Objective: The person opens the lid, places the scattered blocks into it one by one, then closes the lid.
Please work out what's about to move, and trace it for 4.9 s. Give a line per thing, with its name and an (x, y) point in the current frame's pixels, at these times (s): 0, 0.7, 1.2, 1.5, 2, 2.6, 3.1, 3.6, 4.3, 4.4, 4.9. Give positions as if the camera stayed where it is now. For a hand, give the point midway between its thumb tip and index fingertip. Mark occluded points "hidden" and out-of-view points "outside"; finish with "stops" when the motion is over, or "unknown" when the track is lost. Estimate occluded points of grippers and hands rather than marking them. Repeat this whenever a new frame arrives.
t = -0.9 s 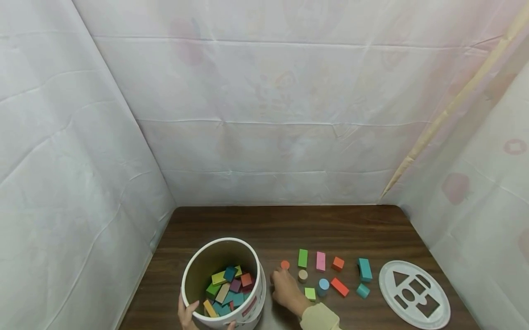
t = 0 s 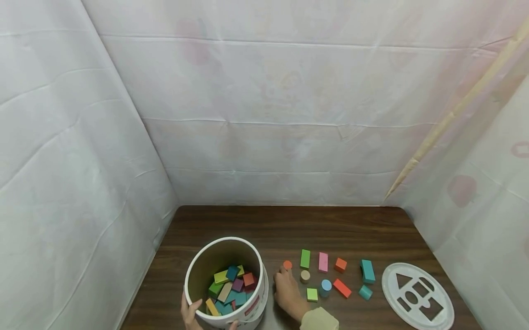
pale pink block: hidden hidden hidden hidden hidden hidden (280, 275) (279, 272) (276, 267) stops
right hand: (278, 292) (278, 292) (279, 292) (280, 291) (283, 288) (282, 283) (278, 281) (276, 277) (271, 271) (271, 270) (267, 268)

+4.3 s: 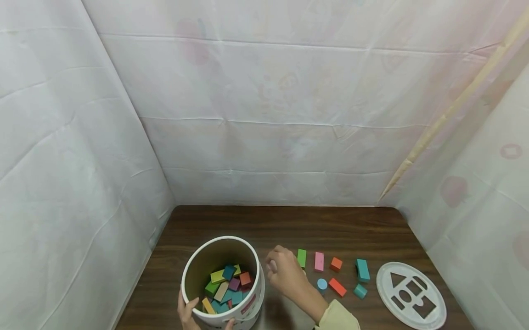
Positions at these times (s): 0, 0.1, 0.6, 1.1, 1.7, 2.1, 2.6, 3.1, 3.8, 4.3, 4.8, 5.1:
pale pink block: (273, 266) (273, 265) (271, 263) (264, 262) (256, 267) (249, 270) (243, 276) (236, 281) hidden hidden (247, 288) (247, 288)
right hand: (267, 270) (267, 269) (263, 267) (256, 267) (247, 272) (242, 278) (233, 284) (231, 287) (232, 287) (237, 283) (247, 276) (254, 272)

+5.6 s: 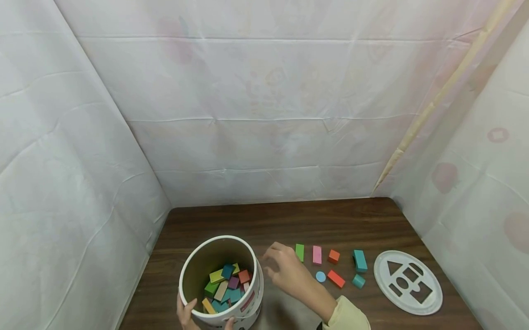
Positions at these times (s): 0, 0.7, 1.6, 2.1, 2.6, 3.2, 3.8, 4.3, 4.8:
right hand: (263, 268) (268, 273) (280, 283) (286, 285) (289, 287) (294, 290) (298, 291) stops

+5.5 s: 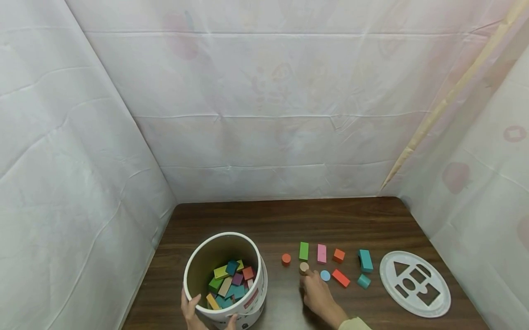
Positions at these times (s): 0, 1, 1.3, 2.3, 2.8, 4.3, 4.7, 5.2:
lime green cube block: hidden hidden hidden (307, 293) (305, 287) (298, 271) (294, 268) (287, 265)
right hand: (303, 294) (304, 298) (306, 299) (303, 298) (301, 292) (292, 274) (287, 272) (279, 268)

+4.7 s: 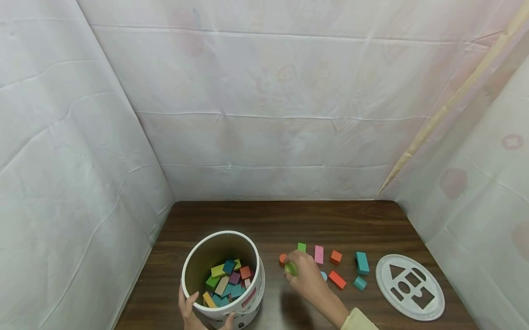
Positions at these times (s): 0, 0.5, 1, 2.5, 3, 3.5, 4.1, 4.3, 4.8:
lime green cube block: (291, 269) (285, 265) (281, 262) (257, 265) (251, 268) (243, 271) hidden hidden hidden
right hand: (284, 272) (277, 268) (272, 266) (247, 270) (242, 272) (236, 275) (233, 282) (233, 282) (239, 277)

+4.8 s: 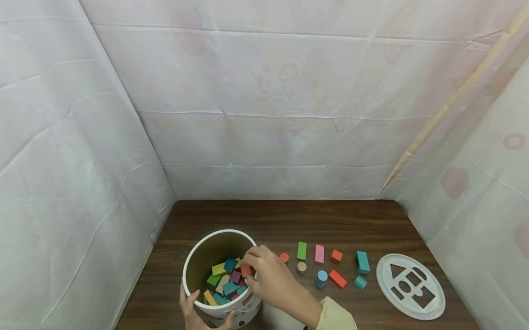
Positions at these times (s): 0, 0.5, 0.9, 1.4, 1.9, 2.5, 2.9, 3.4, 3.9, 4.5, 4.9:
blue cylinder block: (322, 279) (322, 279) (322, 279) hidden hidden hidden (320, 273) (320, 273) (319, 264) (308, 257) (299, 251)
right hand: (240, 276) (257, 269) (270, 266) (283, 267) (298, 268) (312, 272) (317, 277) (319, 276) (316, 268) (305, 259) (295, 253)

